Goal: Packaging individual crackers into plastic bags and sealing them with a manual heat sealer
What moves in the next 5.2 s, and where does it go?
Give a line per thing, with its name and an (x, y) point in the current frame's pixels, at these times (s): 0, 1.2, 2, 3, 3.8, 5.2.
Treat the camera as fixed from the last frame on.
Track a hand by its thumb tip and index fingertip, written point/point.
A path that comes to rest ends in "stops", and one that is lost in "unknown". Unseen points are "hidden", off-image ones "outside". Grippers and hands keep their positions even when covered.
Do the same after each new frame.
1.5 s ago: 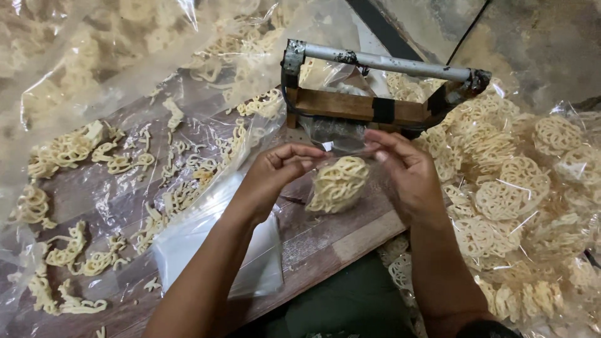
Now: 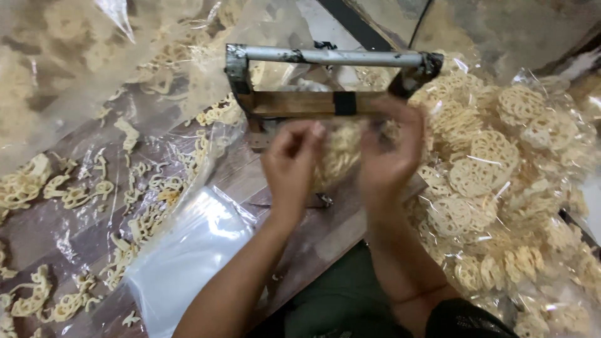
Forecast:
clear bag of crackers: (338, 153) (428, 199) hidden hidden hidden hidden
small clear cracker bag: hidden hidden hidden (207, 243) (190, 255) outside
metal tongs with pink band: (315, 201) (315, 201) (315, 201) (315, 201) (315, 201) (275, 186)
left hand: (319, 126)/(316, 126) (437, 192)/(423, 172) (381, 202)/(384, 182) (174, 240)/(176, 238) (144, 242)/(149, 244) outside
right hand: (370, 116)/(377, 103) (450, 204)/(449, 176) (458, 161)/(486, 139) (231, 211)/(218, 171) (199, 210)/(205, 206) (288, 198)/(273, 156)

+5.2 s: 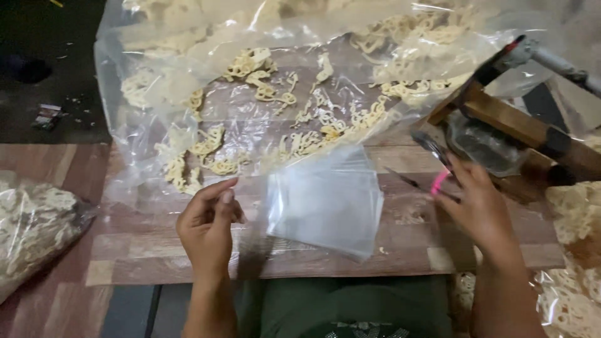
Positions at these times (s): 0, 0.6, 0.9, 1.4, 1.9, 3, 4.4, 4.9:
small clear cracker bag: (246, 211) (212, 208) (205, 201) (244, 130) (246, 131) (228, 131) (220, 121) (221, 117)
metal tongs with pink band: (438, 178) (331, 117) (286, 91) (313, 117) (317, 135) (316, 134) (318, 99) (290, 75)
broken lattice cracker: (249, 64) (268, 91) (277, 104) (287, 110) (286, 129) (277, 145) (269, 138) hidden
left hand: (228, 192)/(235, 185) (194, 206)/(197, 198) (187, 202)/(190, 192) (253, 123)/(253, 114) (257, 124)/(255, 110) (241, 125)/(239, 108) (232, 123)/(231, 107) (234, 123)/(232, 108)
right hand: (436, 195)/(448, 153) (252, 86)/(256, 71) (302, 87)/(305, 88) (328, 123)/(316, 103) (329, 146)/(321, 129) (328, 145)/(325, 125) (327, 117)/(326, 86) (303, 81)/(298, 70)

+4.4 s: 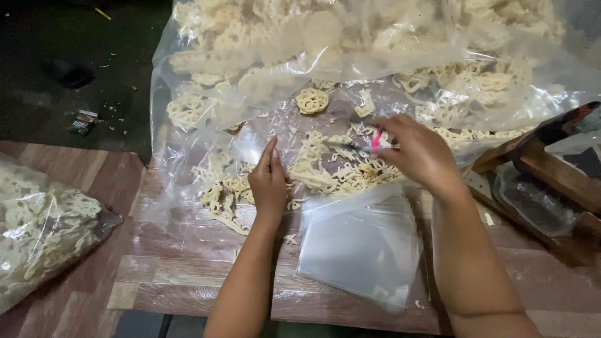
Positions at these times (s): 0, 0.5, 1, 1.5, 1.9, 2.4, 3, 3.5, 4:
small clear cracker bag: (263, 152) (264, 148) (277, 157) (285, 158) (313, 153) (281, 160) (313, 147) (321, 146) (318, 144)
metal tongs with pink band: (369, 141) (336, 111) (336, 163) (368, 148) (359, 160) (332, 182) (374, 155) (419, 138) (401, 146)
small round lattice cracker: (312, 100) (312, 100) (312, 155) (291, 158) (318, 153) (284, 161) (316, 149) (329, 148) (327, 147)
left hand: (275, 154)/(276, 139) (276, 155)/(276, 139) (288, 159)/(287, 141) (273, 152)/(274, 136) (298, 141)/(302, 128) (261, 140)/(266, 128) (336, 141)/(335, 125) (304, 119)/(311, 109) (303, 123)/(306, 111)
right hand: (376, 160)/(376, 128) (347, 117)/(344, 106) (346, 178)/(342, 157) (378, 162)/(374, 140) (373, 173)/(360, 139) (345, 195)/(338, 170) (388, 166)/(387, 157) (423, 158)/(428, 130) (408, 161)/(409, 147)

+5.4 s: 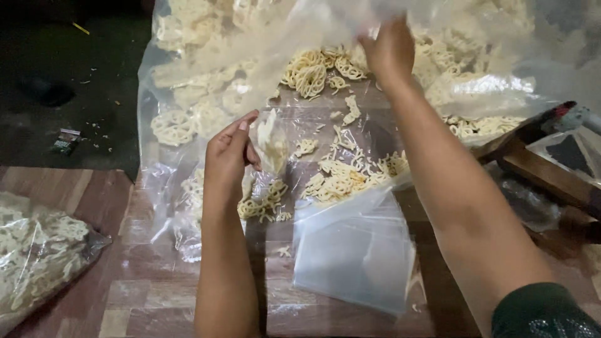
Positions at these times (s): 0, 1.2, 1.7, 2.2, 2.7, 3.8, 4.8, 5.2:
small clear cracker bag: (269, 143) (283, 139) (299, 132) (314, 141) (331, 149) (324, 139) (329, 137) (317, 141)
metal tongs with pink band: (366, 23) (365, 118) (413, 137) (433, 163) (478, 126) (407, 169) (426, 168) (475, 166)
small round lattice cracker: (270, 143) (283, 139) (291, 130) (301, 146) hidden hidden hidden hidden
round lattice cracker: (306, 72) (320, 112) (373, 134) (397, 147) (345, 154) hidden hidden hidden
round lattice cracker: hidden hidden hidden hidden (390, 90) (354, 133) (354, 122) (318, 136)
large clear sack of crackers: (324, 38) (336, 66) stops
left hand: (245, 124)/(256, 111) (263, 126)/(270, 112) (335, 139)/(323, 113) (336, 131)/(330, 108) (315, 131)/(311, 111) (330, 145)/(324, 122) (316, 142)/(306, 116) (291, 138)/(286, 111)
right hand: (359, 35)/(385, 19) (381, 135)/(375, 115) (414, 136)/(410, 118) (414, 157)/(419, 152) (453, 128)/(459, 107) (391, 169)/(391, 156) (402, 171)/(406, 147) (455, 191)/(473, 148)

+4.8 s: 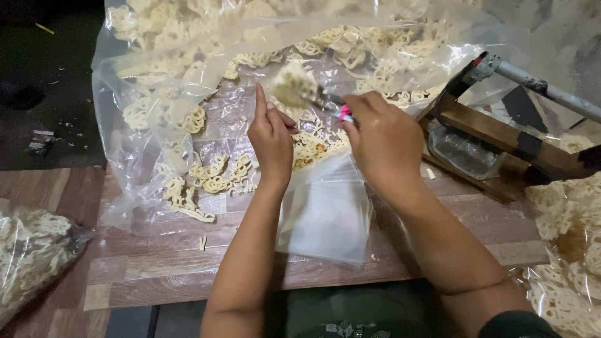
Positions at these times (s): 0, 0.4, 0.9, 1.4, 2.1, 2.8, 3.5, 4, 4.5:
small clear cracker bag: (282, 105) (271, 110) (341, 118) (373, 212) (417, 192) (460, 179) (498, 146) (504, 145) (500, 170)
metal tongs with pink band: (336, 108) (385, 108) (382, 184) (396, 186) (415, 187) stops
round lattice cracker: (294, 84) (271, 105) hidden hidden hidden hidden hidden hidden hidden
left hand: (269, 110)/(258, 86) (245, 108)/(239, 83) (337, 128)/(335, 81) (382, 187)/(382, 157) (426, 190)/(427, 166) (438, 151)/(451, 147) (503, 90)/(498, 94) (503, 88)/(500, 92) (483, 139)/(481, 137)
right hand: (343, 126)/(344, 103) (391, 141)/(403, 100) (360, 186)/(399, 126) (389, 172)/(399, 176) (440, 165)/(440, 162) (513, 171)/(510, 154) (573, 131)/(567, 136) (577, 130)/(573, 131) (589, 169)/(569, 176)

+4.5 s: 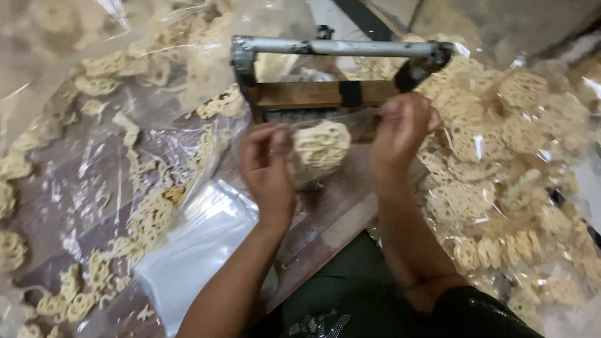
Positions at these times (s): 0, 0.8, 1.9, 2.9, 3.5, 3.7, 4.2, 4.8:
small clear cracker bag: (321, 148) (467, 156) hidden hidden hidden hidden hidden hidden
empty clear plastic bag: hidden hidden hidden (200, 234) (196, 217) (207, 199) (41, 259) (44, 234)
metal tongs with pink band: (289, 177) (289, 177) (289, 177) (289, 177) (289, 177) (285, 177) (274, 179) (198, 122)
left hand: (287, 130)/(284, 128) (461, 170)/(442, 159) (308, 157)/(315, 140) (152, 223)/(169, 238) (194, 220)/(186, 208) (187, 224)/(193, 209) (5, 245)/(8, 234) (18, 228)/(25, 215)
right hand: (388, 109)/(384, 116) (476, 172)/(520, 144) (354, 148)/(361, 153) (219, 186)/(215, 190) (211, 207)/(206, 190) (225, 212)/(215, 173) (280, 196)/(278, 153) (200, 141)/(223, 124)

